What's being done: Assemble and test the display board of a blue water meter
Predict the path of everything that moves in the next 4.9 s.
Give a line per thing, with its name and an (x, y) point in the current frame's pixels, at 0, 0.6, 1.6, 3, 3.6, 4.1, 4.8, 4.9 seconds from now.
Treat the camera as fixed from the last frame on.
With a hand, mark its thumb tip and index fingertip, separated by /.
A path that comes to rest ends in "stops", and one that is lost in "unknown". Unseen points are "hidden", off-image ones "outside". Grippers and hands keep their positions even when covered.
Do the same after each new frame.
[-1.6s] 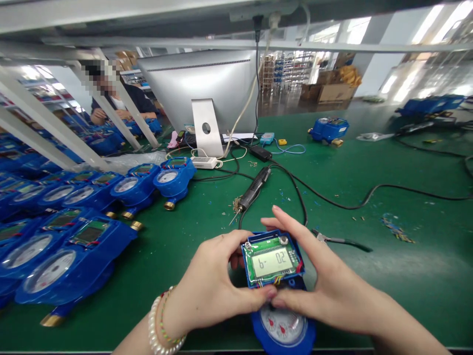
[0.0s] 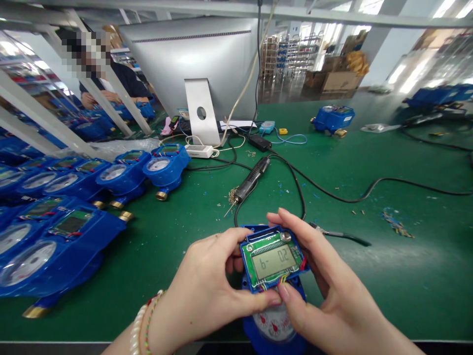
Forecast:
left hand: (276, 295)/(257, 239) (268, 285)/(263, 235) (271, 288)/(264, 236) (277, 307)/(265, 237) (274, 302)/(260, 233) (273, 293)/(259, 231) stops
right hand: (289, 273)/(283, 217) (290, 277)/(284, 217) (282, 266)/(282, 212) (284, 276)/(265, 242) (281, 272)/(261, 236) (281, 267)/(258, 235) (283, 270)/(258, 235) (284, 270)/(258, 235)

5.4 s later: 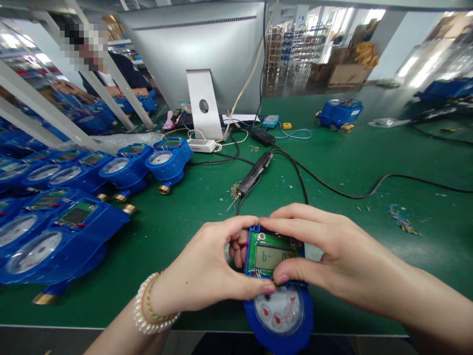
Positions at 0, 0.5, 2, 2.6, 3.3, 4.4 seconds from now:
left hand: (275, 292)/(260, 224) (273, 292)/(264, 226) (274, 283)/(263, 228) (275, 284)/(263, 225) (279, 278)/(268, 223) (276, 285)/(262, 227)
right hand: (283, 268)/(259, 228) (286, 264)/(260, 229) (287, 261)/(259, 232) (285, 259)/(259, 225) (290, 260)/(259, 224) (289, 269)/(256, 228)

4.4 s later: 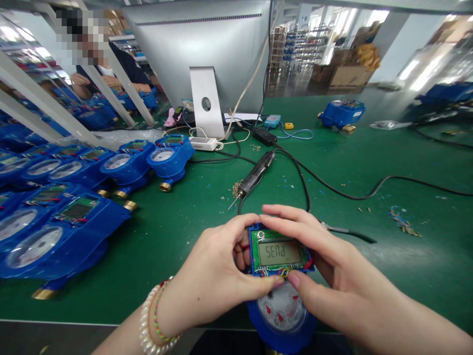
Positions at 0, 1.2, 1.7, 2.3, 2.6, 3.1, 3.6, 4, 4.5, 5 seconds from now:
left hand: (282, 281)/(267, 225) (277, 295)/(266, 229) (280, 297)/(270, 231) (282, 296)/(269, 228) (282, 296)/(268, 227) (279, 295)/(272, 235) (276, 296)/(271, 233) (286, 296)/(275, 234) (290, 303)/(276, 233) (288, 298)/(273, 234)
right hand: (296, 265)/(263, 224) (287, 254)/(283, 266) (285, 277)/(292, 276) (301, 278)/(289, 283) (303, 282)/(289, 287) (310, 293)/(296, 294) (303, 283)/(293, 290) (305, 284)/(295, 291) (318, 289)/(303, 292) (309, 286)/(296, 289)

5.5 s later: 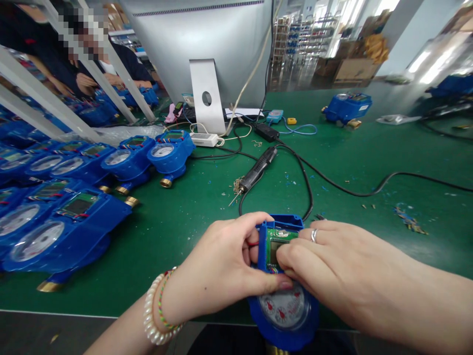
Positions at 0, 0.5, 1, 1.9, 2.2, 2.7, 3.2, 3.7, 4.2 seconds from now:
dark-handled cutting pliers: (320, 217) (320, 217) (320, 217) (320, 217) (320, 217) (320, 217) (320, 217) (320, 217) (347, 233)
left hand: (293, 292)/(279, 231) (290, 285)/(272, 226) (291, 287)/(272, 225) (291, 290)/(276, 227) (291, 294)/(275, 228) (291, 294)/(274, 232) (284, 288)/(275, 229) (284, 288)/(275, 230) (294, 294)/(270, 227)
right hand: (307, 273)/(297, 276) (320, 277)/(294, 274) (321, 280)/(292, 282) (303, 257)/(295, 281) (301, 261)/(292, 283) (348, 259)/(329, 264) (334, 289)/(302, 289) (354, 245)/(356, 216) (357, 251)/(350, 227)

